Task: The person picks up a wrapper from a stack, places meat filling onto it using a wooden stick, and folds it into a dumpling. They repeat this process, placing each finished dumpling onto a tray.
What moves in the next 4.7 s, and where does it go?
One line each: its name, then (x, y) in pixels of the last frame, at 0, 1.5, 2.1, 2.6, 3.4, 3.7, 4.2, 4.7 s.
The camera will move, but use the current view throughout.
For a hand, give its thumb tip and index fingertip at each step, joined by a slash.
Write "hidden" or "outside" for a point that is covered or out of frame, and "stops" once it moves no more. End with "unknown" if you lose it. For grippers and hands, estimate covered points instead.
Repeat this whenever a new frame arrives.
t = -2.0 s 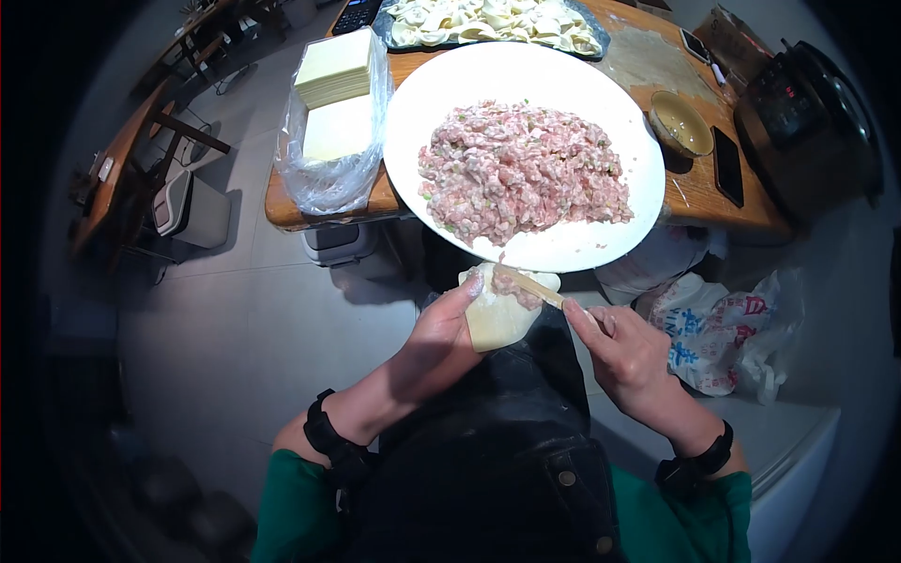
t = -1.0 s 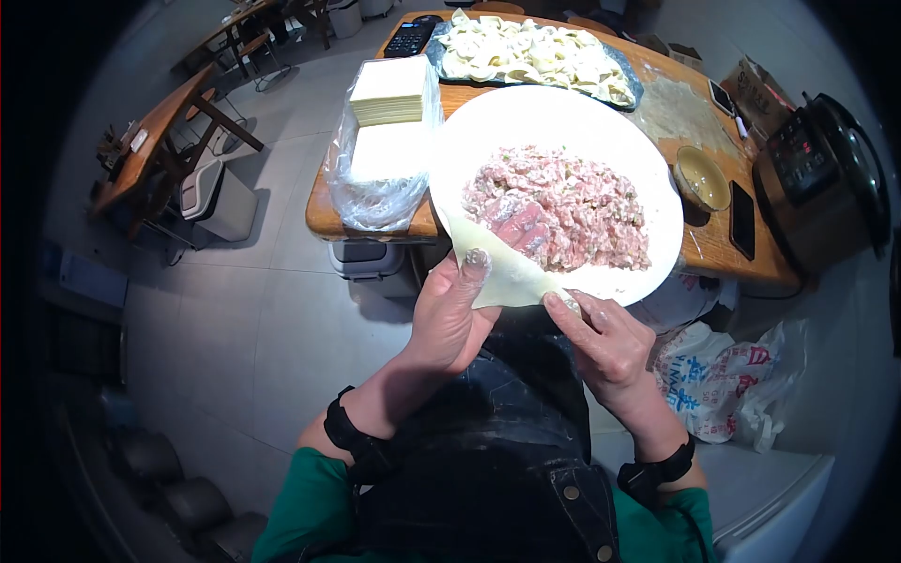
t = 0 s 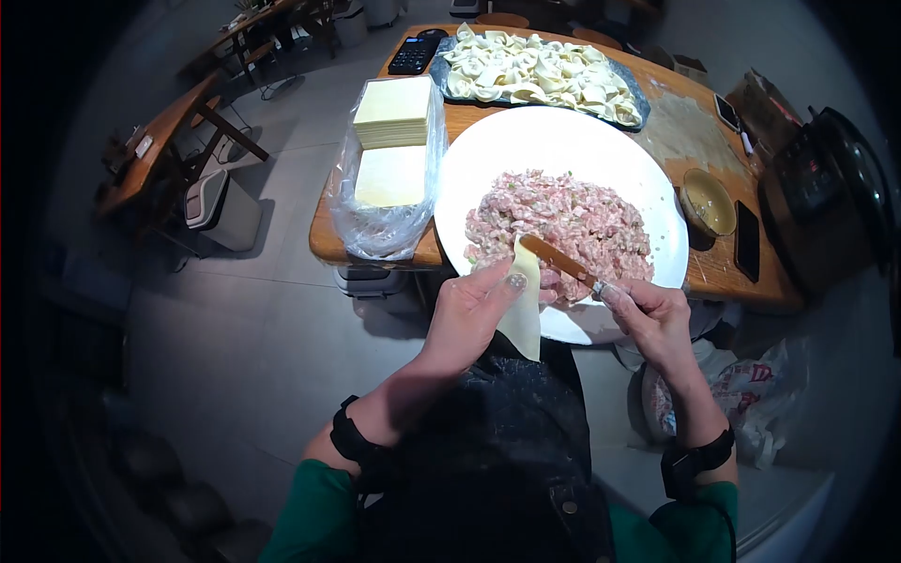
wooden spreading stick: (570, 266) (558, 102) (606, 318) (572, 312) (564, 323) (552, 324) (547, 367) (588, 336)
square dumpling wrapper: (391, 176) (391, 176) (394, 164) (386, 242) (497, 350) (495, 351) (492, 353) (496, 301)
left hand: (522, 279)/(536, 261) (378, 204)/(383, 192) (365, 162)/(364, 160) (330, 234)/(370, 217) (476, 327)/(513, 324) unknown
right hand: (608, 296)/(602, 301) (579, 146)/(572, 125) (642, 354)/(634, 327) (614, 354)/(597, 325) (620, 363)/(594, 334) (600, 367)/(579, 338) (586, 396)/(574, 363) (592, 348)/(563, 325)

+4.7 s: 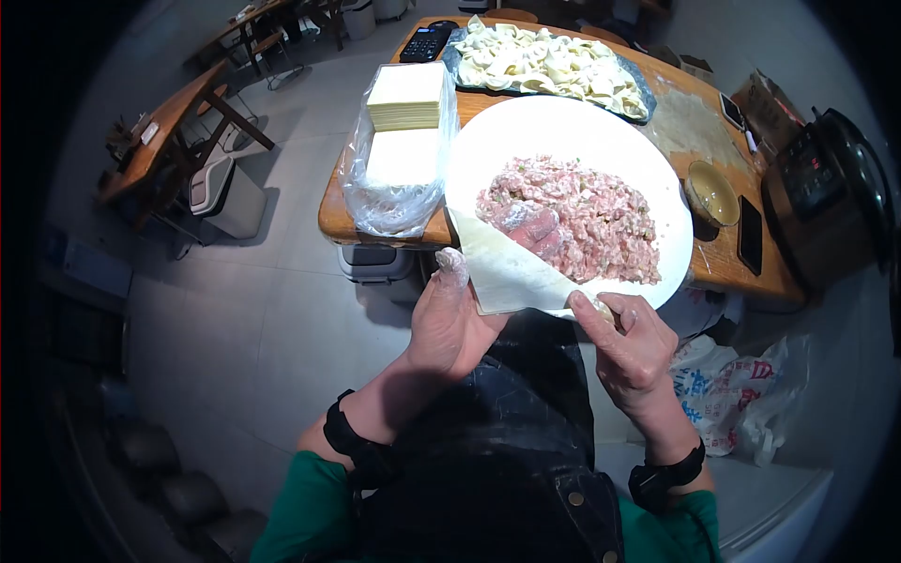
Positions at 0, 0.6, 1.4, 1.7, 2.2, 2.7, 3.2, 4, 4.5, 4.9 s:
wooden spreading stick: (598, 308) (721, 209) (598, 271) (632, 262) (522, 236) (492, 16) (492, 26) (742, 293) (711, 285) (738, 279)
square dumpling wrapper: (507, 273) (510, 259) (528, 265) (540, 267) (533, 212) (526, 33) hidden hidden hidden hidden
left hand: (455, 244)/(504, 215) (486, 232)/(499, 211) (513, 240)/(532, 219) (508, 239)/(528, 218) (475, 235)/(495, 198) (362, 183)/(351, 146) (366, 182)/(354, 147) (405, 116)/(409, 81) (382, 168)/(377, 143) (398, 151)/(377, 149)
right hand: (601, 322)/(574, 294) (744, 240)/(740, 228) (570, 309)/(584, 289) (577, 282)/(576, 265) (560, 231)/(575, 222) (527, 33)/(528, 31) (507, 41)/(501, 44) (725, 277)/(703, 280) (716, 268)/(696, 271) (721, 267)/(700, 270)

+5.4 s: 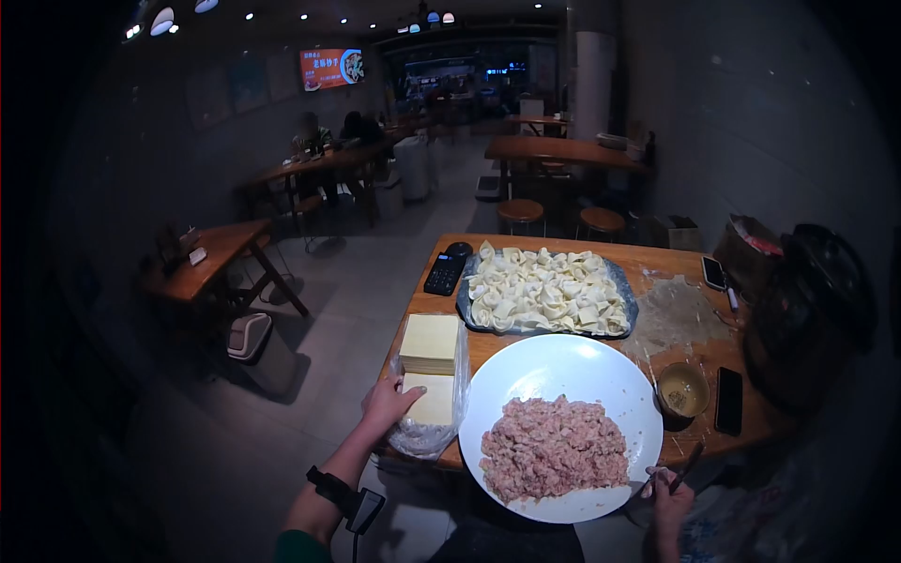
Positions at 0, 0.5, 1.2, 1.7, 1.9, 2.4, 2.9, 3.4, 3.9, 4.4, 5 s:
wooden spreading stick: (683, 472) (668, 460) (617, 460) (543, 471) (536, 472) (537, 476) (550, 479) (537, 487) (546, 494) (574, 500) (554, 496)
left hand: (422, 393)/(403, 385) (406, 450)/(406, 431) (441, 463)/(442, 447) (424, 455)/(427, 440) (439, 456)/(443, 446) (430, 431)/(436, 408) (435, 430)/(443, 404) (446, 428)/(452, 397) (446, 421)/(453, 395) (433, 414)/(432, 381) (423, 386)/(400, 375)
right hand: (660, 471)/(649, 472) (644, 459)/(634, 460) (594, 458)/(584, 459) (547, 487)/(521, 464) (539, 488)/(514, 467) (538, 486)/(516, 467) (555, 485)/(534, 468) (530, 489)/(525, 479) (549, 497)/(535, 483) (559, 503)/(553, 496) (539, 495)/(535, 495)

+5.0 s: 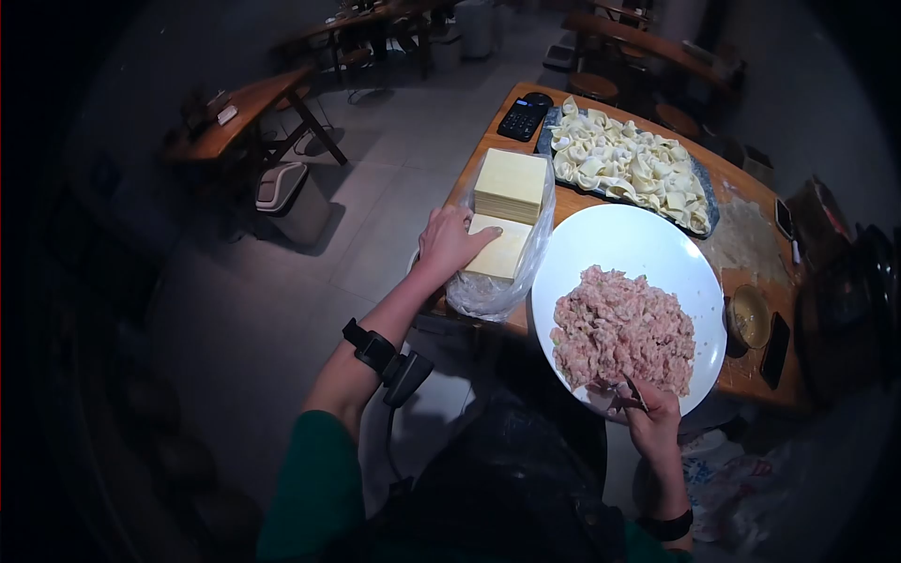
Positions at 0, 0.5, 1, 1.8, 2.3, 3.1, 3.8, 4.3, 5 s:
wooden spreading stick: (635, 393) (624, 391) (636, 396) (637, 399) (637, 399) (639, 404) (643, 407) stops
short stack of wrappers: (496, 248) (495, 246) (498, 256) (487, 227) (525, 169) (522, 167) (522, 167) hidden hidden
floury dumpling wrapper: hidden hidden hidden hidden (501, 255) (501, 255) (503, 260) (534, 136) (527, 160)
left hand: (496, 232)/(468, 216) (500, 232)/(471, 232) (502, 247)/(485, 216) (465, 224)/(467, 196) (501, 187)/(521, 163) (491, 246)/(488, 226) (486, 267)/(497, 241) (502, 166)/(529, 158) (484, 177)/(507, 166)
right hand: (622, 389)/(613, 387) (619, 401)/(607, 381) (628, 403)/(619, 382) (632, 413)/(621, 391) (630, 409)/(623, 390) (629, 403)/(621, 387) (630, 407)/(626, 391) (634, 408)/(626, 394) (637, 413)/(632, 395)

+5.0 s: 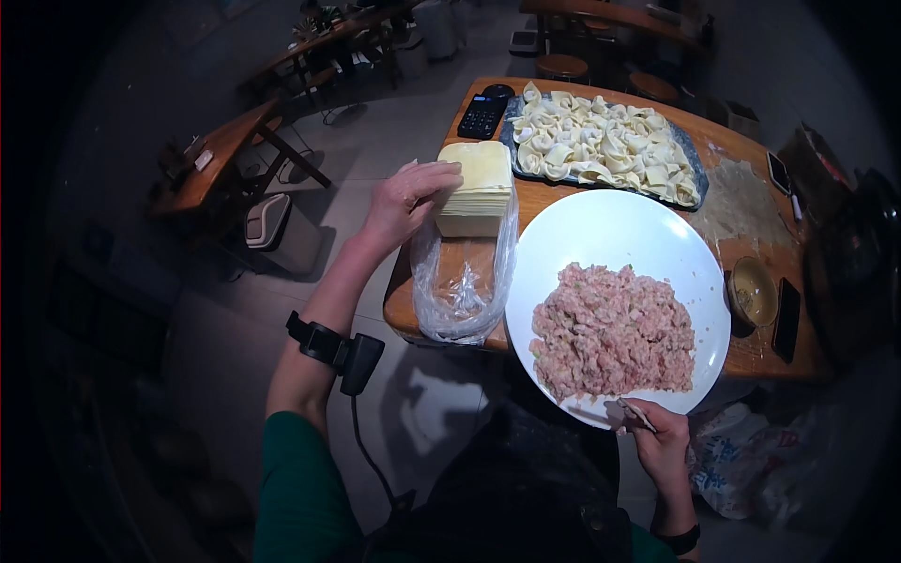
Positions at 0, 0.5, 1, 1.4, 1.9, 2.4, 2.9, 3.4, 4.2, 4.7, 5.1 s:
wooden spreading stick: (639, 417) (647, 423) (653, 426) (658, 416) (626, 375) (536, 182) (445, 142) (469, 128) (466, 111) (463, 74) (526, 163)
tall stack of wrappers: (473, 194) (473, 194) (451, 231) (444, 236) stops
clear plastic bag: (460, 296) (474, 304) (433, 280) stops
floury dumpling wrapper: (476, 166) (450, 216) (450, 216) (450, 216) (466, 214) (439, 193) (450, 208) (419, 210) (391, 179) (343, 251) (395, 330)
square dumpling wrapper: hidden hidden hidden hidden hidden hidden (466, 194) (456, 186) (440, 173) (453, 165) (460, 215)
left hand: (434, 193)/(454, 177) (491, 248)/(493, 237) (384, 294)/(389, 291) (362, 233)/(370, 218) (445, 232)/(455, 225) (422, 175)/(429, 177) (441, 185)/(438, 181) (401, 174)/(413, 173) (359, 175)/(372, 169) (311, 247)/(338, 229) (366, 319)/(392, 307)
right hand: (631, 420)/(624, 402) (637, 423)/(628, 407) (641, 427)/(633, 412) (643, 432)/(635, 415) (642, 413)/(633, 400) (540, 243)/(537, 254) (456, 191)/(460, 186) (462, 176)/(467, 180) (475, 169)/(474, 188) (468, 130)/(463, 150) (552, 194)/(548, 200)

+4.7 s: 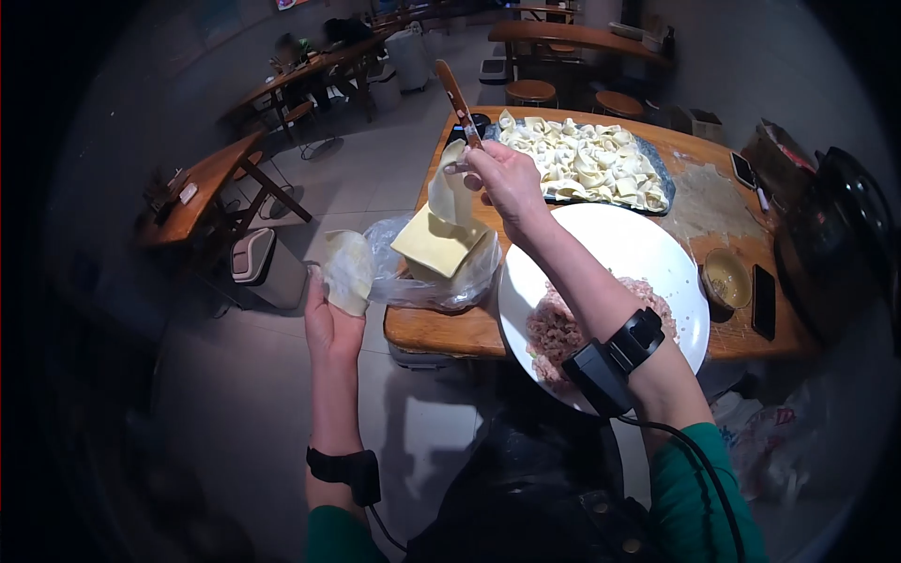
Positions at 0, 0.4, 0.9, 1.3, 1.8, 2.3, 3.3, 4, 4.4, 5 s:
wooden spreading stick: (459, 107) (513, 182) (631, 401) (578, 390) (567, 385) (557, 416) (597, 382) (625, 362) (695, 323) (735, 296)
floury dumpling wrapper: (348, 272) (400, 344) (503, 414) (513, 415) (528, 405) (521, 410) (521, 376) (535, 347) (536, 355) (559, 371)
square dumpling wrapper: (450, 187) (455, 233) stops
left hand: (318, 267)/(342, 251) (372, 334)/(395, 323) (486, 406)/(506, 393) (491, 406)/(515, 393) (508, 388)/(533, 377) (500, 393)/(528, 381) (475, 367)/(528, 313) (466, 323)/(518, 293) (516, 361)/(540, 313) (552, 352)/(564, 337)
right hand: (465, 156)/(460, 173) (538, 206)/(534, 213) (656, 433)/(648, 412) (616, 427)/(603, 402) (605, 422)/(588, 398) (601, 447)/(577, 428) (619, 394)/(587, 380) (629, 369)/(602, 366) (613, 386)/(593, 374) (757, 307)/(756, 305)

